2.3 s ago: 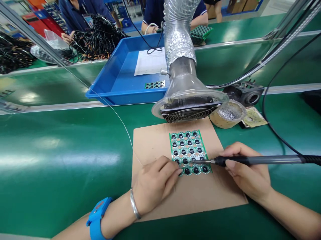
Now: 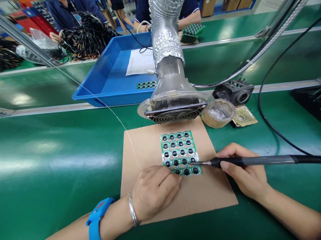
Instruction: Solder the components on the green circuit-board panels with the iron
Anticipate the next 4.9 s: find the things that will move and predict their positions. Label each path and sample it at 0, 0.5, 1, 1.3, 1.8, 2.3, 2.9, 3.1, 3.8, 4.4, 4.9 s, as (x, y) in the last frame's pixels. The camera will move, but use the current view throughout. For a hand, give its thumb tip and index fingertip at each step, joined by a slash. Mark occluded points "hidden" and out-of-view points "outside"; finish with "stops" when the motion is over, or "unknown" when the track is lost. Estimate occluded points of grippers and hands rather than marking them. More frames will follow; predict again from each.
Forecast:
soldering iron: (245, 161) (257, 157) (256, 157) (256, 156) (257, 156) (257, 155) (255, 156) (255, 156) (257, 155) (262, 156) (233, 178)
solder wire: (125, 129) (128, 130) (130, 129) (130, 129) (134, 128) (130, 130) (131, 130) (131, 129) (131, 129) (122, 125) (105, 139)
left hand: (178, 178)/(175, 182) (185, 177)/(185, 179) (184, 175)/(187, 174) (185, 175)/(188, 173) (184, 176)/(187, 174) (183, 180)/(189, 179) (184, 180)/(189, 180) (184, 180)/(189, 180) (180, 177)/(185, 177) (163, 168)/(157, 172) (160, 197)/(151, 208)
right hand: (221, 160)/(220, 160) (234, 156)/(232, 153) (231, 156)/(230, 154) (233, 156)/(232, 154) (233, 156)/(230, 153) (233, 156)/(232, 154) (231, 157)/(230, 155) (231, 157)/(229, 155) (233, 155)/(232, 153) (237, 155)/(235, 152) (209, 177)/(205, 176)

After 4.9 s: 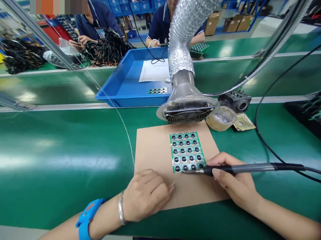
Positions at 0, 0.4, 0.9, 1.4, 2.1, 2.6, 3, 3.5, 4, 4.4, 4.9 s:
soldering iron: (235, 169) (232, 170) (231, 171) (230, 171) (230, 172) (243, 166) (241, 170) (241, 170) (240, 171) (240, 170) (254, 167)
solder wire: (127, 132) (126, 132) (127, 132) (127, 132) (129, 130) (133, 129) (131, 129) (136, 129) (136, 129) (136, 129) (138, 127)
left hand: (171, 185)/(163, 194) (170, 186)/(161, 196) (172, 183)/(164, 192) (172, 184)/(164, 193) (173, 182)/(165, 190) (182, 188)/(180, 195) (181, 181)/(177, 188) (182, 178)/(178, 185) (181, 180)/(179, 186) (182, 177)/(179, 184) (183, 177)/(179, 178)
right hand: (214, 169)/(210, 169) (212, 168)/(209, 166) (212, 168)/(208, 167) (212, 170)/(209, 169) (211, 170)/(208, 168) (223, 165)/(220, 164) (221, 167)/(219, 166) (221, 167)/(218, 166) (220, 169)/(217, 168) (222, 168)/(219, 167) (233, 164)/(230, 162)

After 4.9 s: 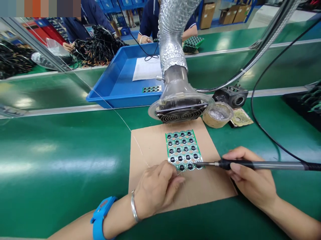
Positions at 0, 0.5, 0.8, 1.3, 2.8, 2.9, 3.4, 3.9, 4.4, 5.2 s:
soldering iron: (252, 165) (254, 166) (250, 167) (251, 168) (267, 165) (264, 164) (261, 164) (261, 165) (259, 166) (274, 137)
solder wire: (129, 129) (130, 127) (127, 130) (131, 130) (132, 128) (131, 127) (132, 129) (131, 130) (132, 129) (117, 129)
left hand: (179, 179)/(175, 179) (182, 184)/(183, 186) (183, 180)/(183, 185) (185, 177)/(183, 183) (194, 181)/(197, 182) (193, 181)/(195, 182) (196, 184)/(197, 185) (196, 184)/(197, 184) (196, 182)/(198, 181) (177, 174)/(172, 135)
right hand: (231, 162)/(227, 159) (231, 164)/(229, 162) (227, 165)/(225, 163) (228, 165)/(225, 164) (242, 162)/(238, 159) (241, 163)/(237, 161) (237, 163)/(234, 161) (238, 164)/(235, 162) (236, 164)/(233, 163) (260, 130)/(261, 121)

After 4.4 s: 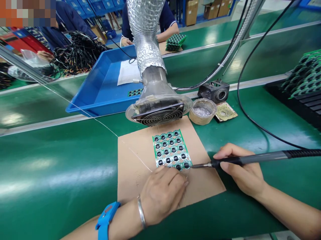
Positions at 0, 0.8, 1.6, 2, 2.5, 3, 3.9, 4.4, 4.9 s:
soldering iron: (241, 160) (253, 130) (212, 166) (209, 163) (208, 162) (210, 166) (235, 153) (247, 102) (243, 106)
solder wire: (117, 136) (102, 138) stops
green circuit-board panel: (172, 151) (173, 152) (174, 152) (174, 153) (175, 155) (176, 158) (167, 163) (172, 163) (176, 160)
left hand: (183, 184)/(186, 183) (165, 178)/(157, 138) (168, 176)/(156, 130) (165, 158)/(156, 131) (149, 140)/(153, 129) (154, 144)/(160, 138) (141, 147)/(149, 138) (141, 150)/(150, 140) (143, 152)/(152, 140)
right hand: (221, 161)/(217, 160) (240, 124)/(241, 114) (201, 170)/(197, 151) (197, 166)/(194, 149) (197, 167)/(194, 150) (199, 170)/(194, 151) (221, 142)/(216, 128) (229, 99)/(232, 97) (214, 133)/(210, 129)

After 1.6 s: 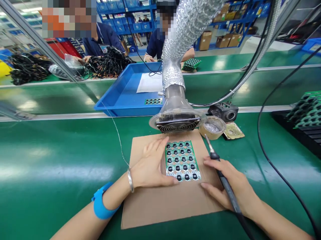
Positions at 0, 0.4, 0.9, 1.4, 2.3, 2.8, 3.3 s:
soldering iron: (222, 177) (218, 174) (218, 173) (220, 176) (243, 168) (254, 125) (251, 128)
green circuit-board panel: (182, 161) (183, 162) (183, 163) (184, 167) (177, 170) (182, 171) (186, 169)
left hand: (176, 182)/(169, 137) (175, 164)/(169, 138) (165, 145)/(167, 136) (168, 149)/(172, 145) (159, 149)/(163, 143) (159, 152)/(165, 145) (161, 154)/(167, 145)
right hand: (207, 182)/(206, 162) (204, 178)/(203, 160) (204, 179)/(203, 161) (206, 181)/(203, 162) (229, 157)/(225, 143) (238, 120)/(241, 118) (224, 147)/(220, 144)

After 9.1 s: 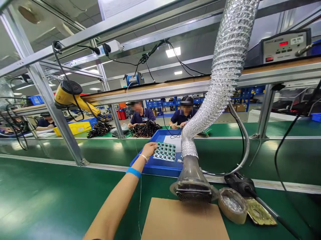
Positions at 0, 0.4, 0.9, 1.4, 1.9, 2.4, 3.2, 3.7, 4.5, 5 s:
soldering iron: (266, 206) (266, 206) (266, 206) (266, 206) (266, 206) (266, 206) (266, 206) (266, 206) (272, 209) (313, 230)
solder wire: (140, 195) (140, 195) (140, 195) (153, 192) (157, 193) (156, 190) (156, 187) (150, 193) (148, 199) (150, 195)
green circuit-board panel: (165, 152) (176, 223) outside outside outside outside outside stops
left hand: (160, 144)/(160, 144) (157, 208)/(156, 206) outside/(165, 236) outside outside outside outside outside outside outside

